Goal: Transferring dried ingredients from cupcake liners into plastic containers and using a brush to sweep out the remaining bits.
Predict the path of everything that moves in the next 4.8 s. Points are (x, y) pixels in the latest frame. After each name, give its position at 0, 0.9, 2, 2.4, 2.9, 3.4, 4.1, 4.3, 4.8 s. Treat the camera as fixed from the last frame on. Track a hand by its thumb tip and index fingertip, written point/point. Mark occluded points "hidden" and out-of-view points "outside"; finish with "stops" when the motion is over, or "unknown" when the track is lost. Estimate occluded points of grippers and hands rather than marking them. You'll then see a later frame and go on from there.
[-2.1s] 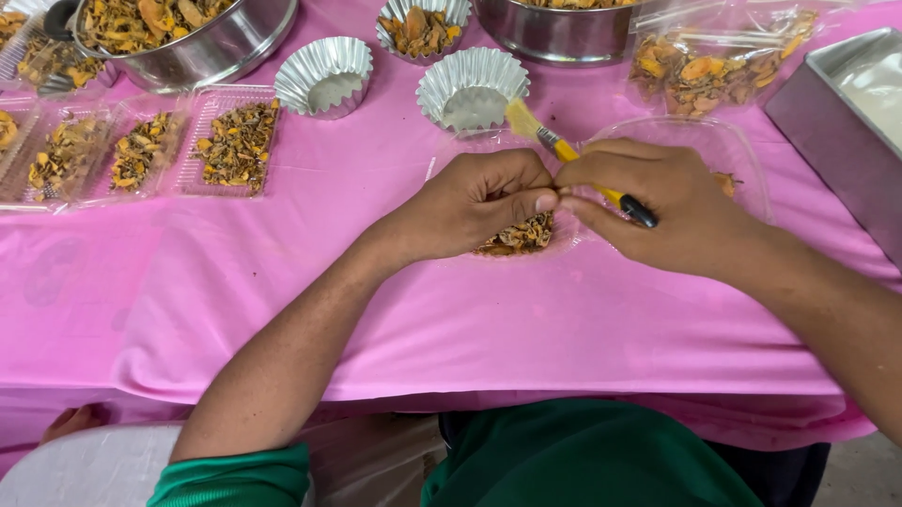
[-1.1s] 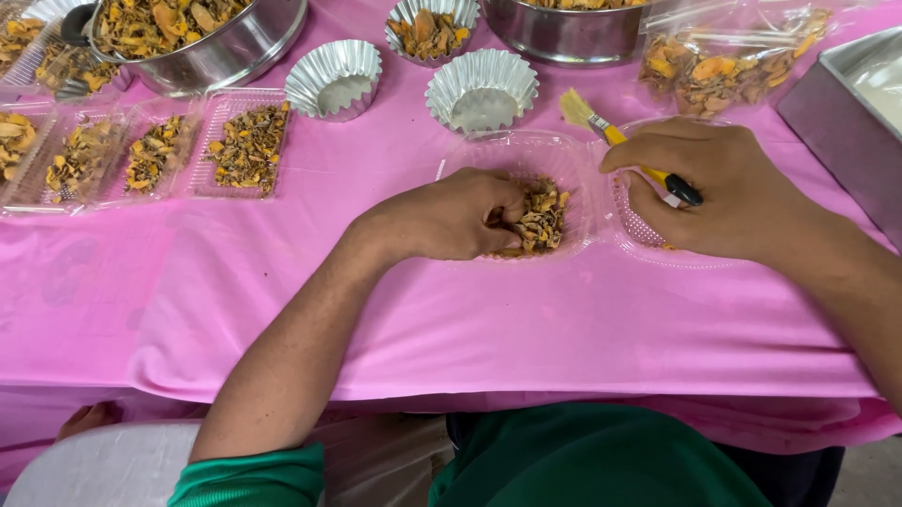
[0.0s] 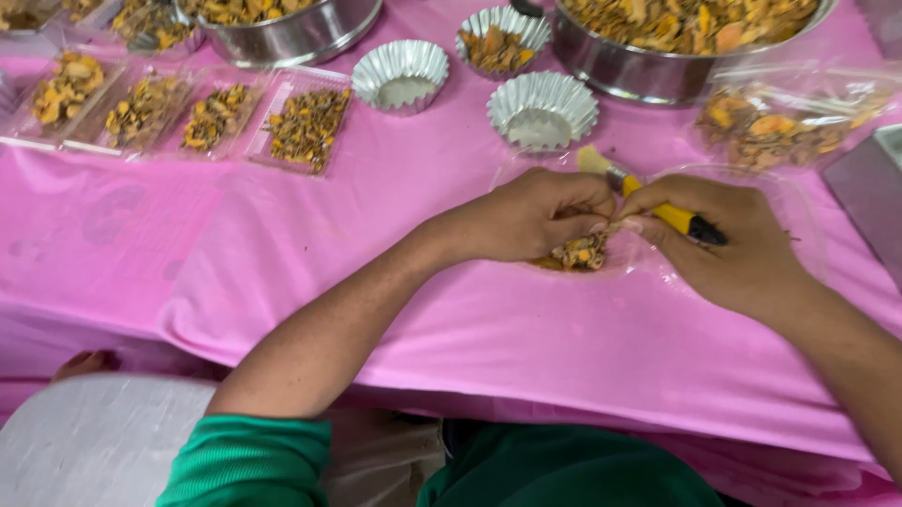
yellow-handled paintbrush: (647, 197) (721, 183) (644, 158) (683, 147) (686, 199) (712, 163) (785, 127) (736, 146) (660, 184)
small dried turmeric slice: (615, 224) (583, 161) (608, 158) (596, 152) (582, 148) (589, 150) (756, 211) hidden hidden
left hand: (602, 227)/(605, 233) (559, 172)/(552, 177) (590, 152)/(595, 169) (583, 155)/(587, 168) (564, 153)/(554, 162) (570, 161)/(565, 169) (542, 208)/(520, 212) (531, 217)/(515, 220) (590, 207)/(586, 215)
right hand: (632, 223)/(623, 213) (720, 196)/(696, 174) (622, 170)/(611, 163) (670, 148)/(657, 127) (686, 198)/(667, 172) (687, 169)/(669, 157) (744, 143)/(740, 141) (713, 168)/(702, 168) (623, 221)/(626, 195)

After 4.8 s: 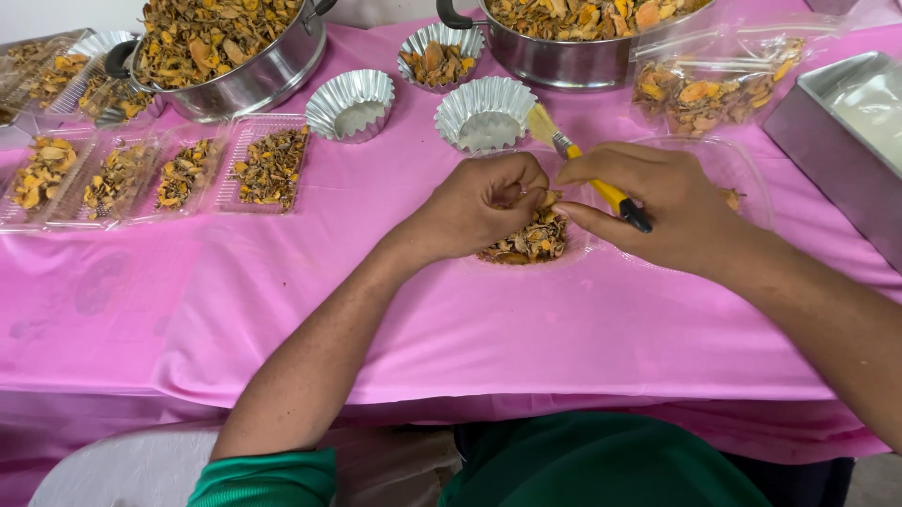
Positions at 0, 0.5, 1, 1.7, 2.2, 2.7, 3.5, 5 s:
yellow-handled paintbrush: (588, 169) (592, 154) (581, 157) (606, 189) (614, 181) (602, 191) (597, 149) (599, 180)
small dried turmeric slice: (550, 199) (559, 166) (551, 167) (517, 141) (520, 148) (504, 141) (551, 167) (547, 194)
left hand: (533, 201)/(528, 209) (543, 187)/(544, 205) (542, 166)/(556, 177) (523, 162)/(489, 179) (508, 158)/(493, 175) (495, 140)/(486, 148) (537, 169)/(533, 187) (538, 195)/(525, 203)
right hand: (563, 210)/(559, 185) (577, 187)/(571, 164) (568, 190)/(563, 182) (610, 194)/(587, 172) (621, 196)/(592, 181) (614, 196)/(584, 185) (564, 185)/(561, 160) (610, 200)/(578, 178)

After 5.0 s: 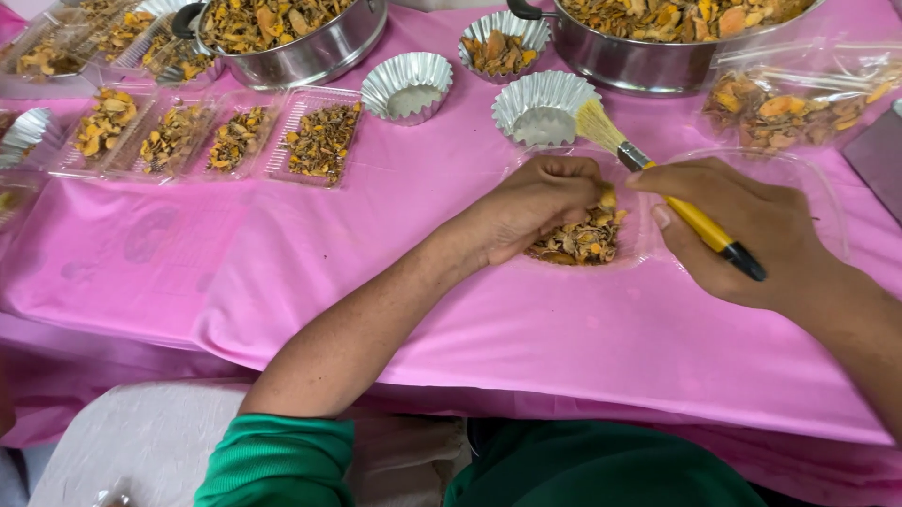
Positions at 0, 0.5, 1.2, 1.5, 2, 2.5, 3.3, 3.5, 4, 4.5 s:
yellow-handled paintbrush: (665, 190) (702, 201) (705, 206) (696, 158) (689, 158) (726, 139) (662, 183) (650, 188) (642, 202) (652, 190)
small dried turmeric slice: (607, 199) (583, 162) (594, 173) (599, 178) (649, 190) (682, 211) hidden hidden hidden hidden
left hand: (597, 199)/(584, 205) (578, 170)/(552, 176) (580, 172)/(556, 178) (591, 188)/(571, 192) (601, 205)/(591, 211) (578, 198)/(561, 196) (596, 189)/(560, 205) (591, 198)/(574, 192) (579, 240)/(574, 248) (595, 210)/(588, 225)
right hand: (674, 212)/(644, 186) (703, 215)/(673, 192) (690, 218)/(665, 188) (679, 186)/(654, 179) (665, 194)/(660, 183) (714, 180)/(693, 162) (650, 214)/(623, 199) (632, 229)/(614, 209) (633, 230)/(609, 220) (631, 227)/(618, 211)

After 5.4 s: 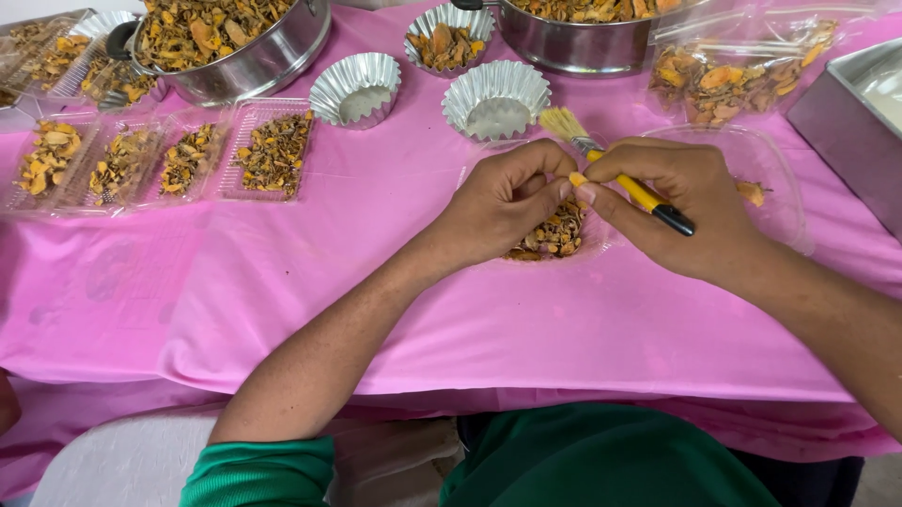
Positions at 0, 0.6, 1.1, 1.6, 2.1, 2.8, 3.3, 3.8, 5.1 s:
yellow-handled paintbrush: (617, 173) (632, 186) (626, 217) (605, 178) (619, 174) (615, 181) (673, 197) (644, 149) (616, 179)
orange dried turmeric slice: (578, 180) (531, 144) (526, 140) (561, 190) (575, 177) (571, 181) (538, 143) (559, 165) (574, 199)
left hand: (571, 184)/(575, 193) (523, 161)/(501, 165) (516, 162)/(495, 165) (556, 186)/(549, 201) (570, 183)/(577, 197) (558, 203)/(543, 213) (531, 163)/(516, 177) (547, 184)/(542, 195) (572, 190)/(555, 209)
right hand: (581, 190)/(579, 191) (620, 186)/(603, 155) (619, 202)/(591, 196) (583, 193)/(573, 179) (583, 186)/(586, 174) (577, 191)/(579, 175) (648, 176)/(624, 157) (610, 164)/(589, 147) (576, 210)/(582, 201)

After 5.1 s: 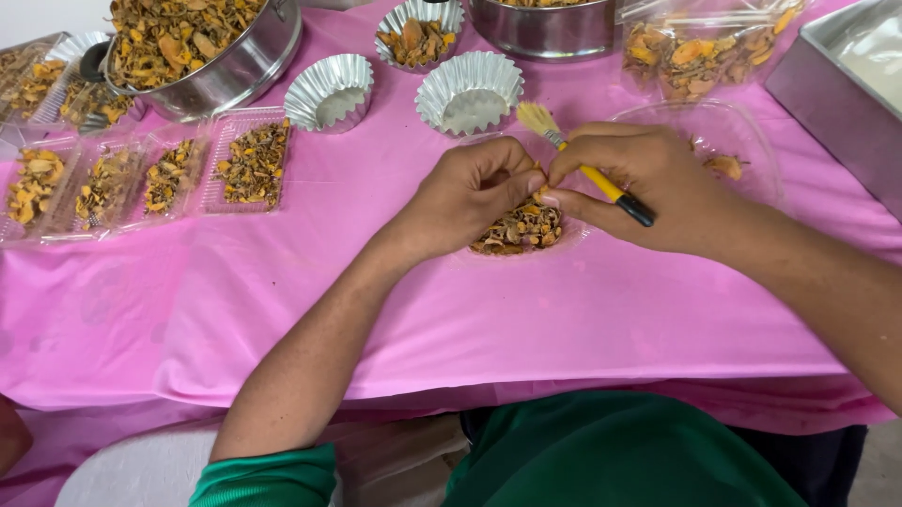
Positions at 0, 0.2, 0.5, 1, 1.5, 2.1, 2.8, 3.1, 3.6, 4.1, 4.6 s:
yellow-handled paintbrush: (584, 165) (590, 163) (597, 155) (587, 164) (595, 159) (626, 137) (623, 153) (629, 152) (593, 141) (588, 151) (591, 173)
orange dried turmeric slice: (544, 187) (547, 177) (549, 173) (547, 177) (551, 186) (520, 154) (503, 136) (504, 137) (525, 147) (544, 143) (542, 157)
left hand: (542, 179)/(526, 200) (546, 182)/(535, 198) (537, 182)/(536, 192) (539, 188)/(549, 198) (537, 185)/(545, 191) (505, 174)/(492, 184) (497, 145)/(480, 167) (502, 148)/(485, 167) (510, 160)/(495, 175) (530, 158)/(519, 179) (532, 172)/(520, 186)
right hand: (546, 199)/(551, 189) (551, 189)/(555, 190) (559, 181)/(563, 186) (553, 193)/(558, 194) (564, 181)/(562, 183) (601, 136)/(602, 96) (605, 159)/(600, 135) (605, 154)/(597, 136) (566, 155)/(551, 143) (552, 166)/(545, 156) (549, 171)/(542, 177)

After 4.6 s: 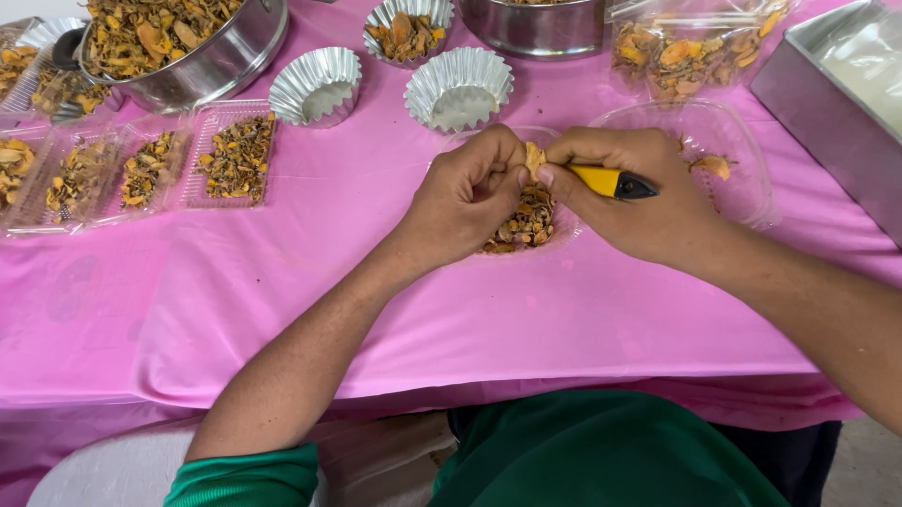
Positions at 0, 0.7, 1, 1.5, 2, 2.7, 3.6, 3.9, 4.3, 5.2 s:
yellow-handled paintbrush: (582, 176) (620, 174) (604, 200) (602, 189) (580, 153) (645, 92) (567, 158) (584, 140) (634, 91) (577, 136)
orange dried turmeric slice: (534, 159) (502, 139) (493, 134) (488, 128) (536, 170) (643, 203) (643, 203) (643, 203) (643, 203) hidden
dried turmeric chip: hidden hidden hidden hidden hidden hidden (534, 217) (541, 194) (604, 180) hidden
left hand: (524, 173)/(512, 188) (489, 166)/(462, 168) (493, 159)/(470, 166) (480, 147)/(464, 160) (523, 181)/(522, 194) (493, 243)/(483, 236) (513, 237)/(487, 241) (510, 216)/(489, 236) (499, 187)/(477, 210) (513, 167)/(497, 182)
right hand: (541, 173)/(534, 179) (588, 151)/(572, 142) (581, 174)/(563, 163) (583, 175)/(571, 165) (552, 163)/(543, 159) (621, 106)/(612, 126) (546, 215)/(555, 211) (557, 188)/(568, 186) (588, 145)/(602, 148) (551, 150)/(540, 154)

